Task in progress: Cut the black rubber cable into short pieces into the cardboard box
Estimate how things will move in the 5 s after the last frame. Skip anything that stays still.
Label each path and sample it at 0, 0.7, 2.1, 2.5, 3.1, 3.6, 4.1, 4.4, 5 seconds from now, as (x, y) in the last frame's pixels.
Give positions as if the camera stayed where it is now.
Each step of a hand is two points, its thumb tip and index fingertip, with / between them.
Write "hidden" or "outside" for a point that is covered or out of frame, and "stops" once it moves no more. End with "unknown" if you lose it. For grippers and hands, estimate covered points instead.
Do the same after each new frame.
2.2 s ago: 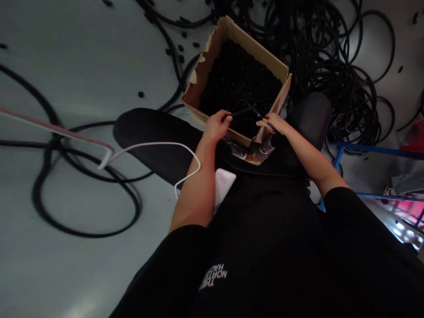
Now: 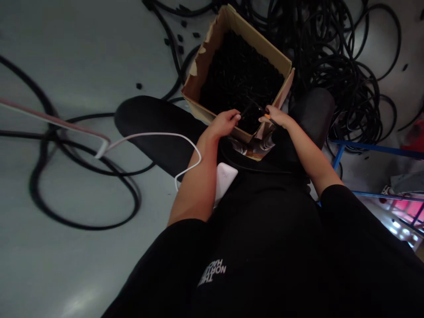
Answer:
long black rubber cable: (242, 114) (242, 113) (243, 109) (239, 105) (242, 110) (238, 108) (245, 109) (240, 105) (241, 110)
left hand: (241, 116)/(241, 120) (246, 118)/(241, 116) (252, 111)/(241, 112) (245, 104)/(240, 107) (243, 113)/(240, 116) (245, 110)/(238, 108) (251, 110)/(247, 111) (246, 102)/(242, 106) (251, 106)/(243, 109)
right hand: (260, 120)/(266, 115) (259, 118)/(265, 115) (246, 113)/(258, 113) unknown

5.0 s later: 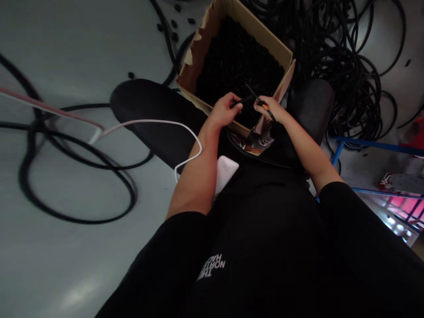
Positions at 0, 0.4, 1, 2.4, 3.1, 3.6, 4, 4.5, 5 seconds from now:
left hand: (249, 99)/(242, 102) (249, 95)/(244, 97) (251, 95)/(247, 94) (251, 97)/(240, 96) (247, 97)/(241, 99) (247, 94)/(237, 97) (254, 97)/(241, 99) (254, 94)/(244, 95) (245, 89)/(242, 96)
right hand: (245, 106)/(256, 108) (249, 113)/(252, 109) (250, 111)/(255, 110) (243, 109)/(249, 106) (247, 107)/(253, 104) (251, 112)/(253, 109) (244, 111)/(250, 107) (247, 107)/(254, 106) (246, 113)/(252, 108)

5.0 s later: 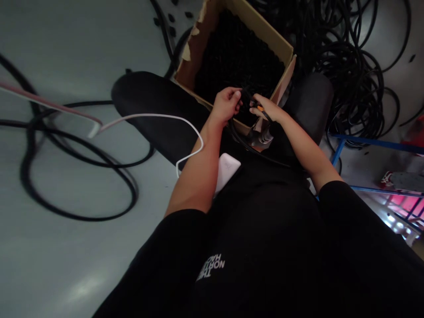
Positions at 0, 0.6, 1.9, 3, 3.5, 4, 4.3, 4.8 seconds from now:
left hand: (245, 86)/(242, 93) (251, 98)/(239, 94) (254, 90)/(242, 94) (251, 101)/(238, 97) (247, 86)/(239, 90) (249, 88)/(240, 95) (246, 86)/(239, 92) (247, 92)/(237, 94)

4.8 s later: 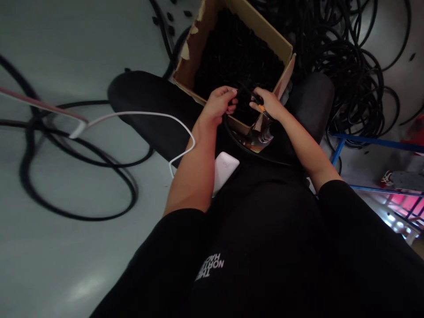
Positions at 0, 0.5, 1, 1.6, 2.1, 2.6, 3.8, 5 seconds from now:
left hand: (245, 91)/(236, 94) (246, 95)/(236, 98) (251, 90)/(237, 90) (251, 95)/(237, 92) (248, 97)/(238, 98) (250, 101)/(234, 92) (247, 85)/(238, 90) (247, 88)/(237, 91)
right hand: (242, 104)/(250, 100) (245, 109)/(255, 103) (240, 106)/(248, 106) (248, 103)/(255, 104) (252, 108)/(255, 105) (254, 108)/(257, 106) (240, 102)/(248, 102) unknown

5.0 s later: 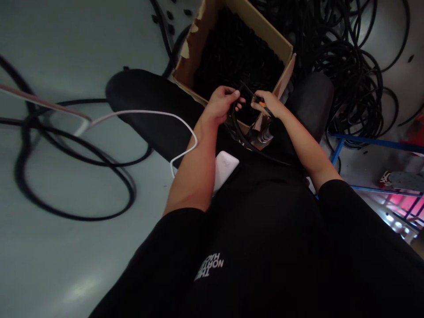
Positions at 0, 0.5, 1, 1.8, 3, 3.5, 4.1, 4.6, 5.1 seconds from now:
left hand: (247, 88)/(237, 91) (250, 89)/(235, 90) (244, 86)/(231, 91) (252, 89)/(241, 90) (252, 97)/(237, 92) (252, 89)/(241, 93) (252, 97)/(236, 91) (252, 96)/(236, 90) (253, 91)/(242, 91)

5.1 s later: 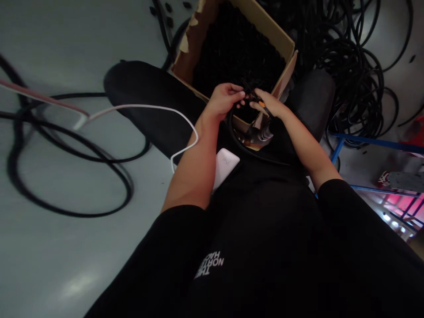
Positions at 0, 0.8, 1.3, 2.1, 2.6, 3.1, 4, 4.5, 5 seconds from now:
left hand: (254, 88)/(242, 88) (250, 87)/(237, 89) (256, 93)/(239, 90) (249, 91)/(242, 92) (251, 94)/(242, 91) (253, 86)/(242, 86) (252, 92)/(243, 93) (250, 96)/(243, 95) (256, 93)/(243, 88)
right hand: (241, 105)/(247, 102) (251, 103)/(256, 100) (244, 104)/(249, 103) (251, 105)/(257, 101) (248, 101)/(255, 99) unknown

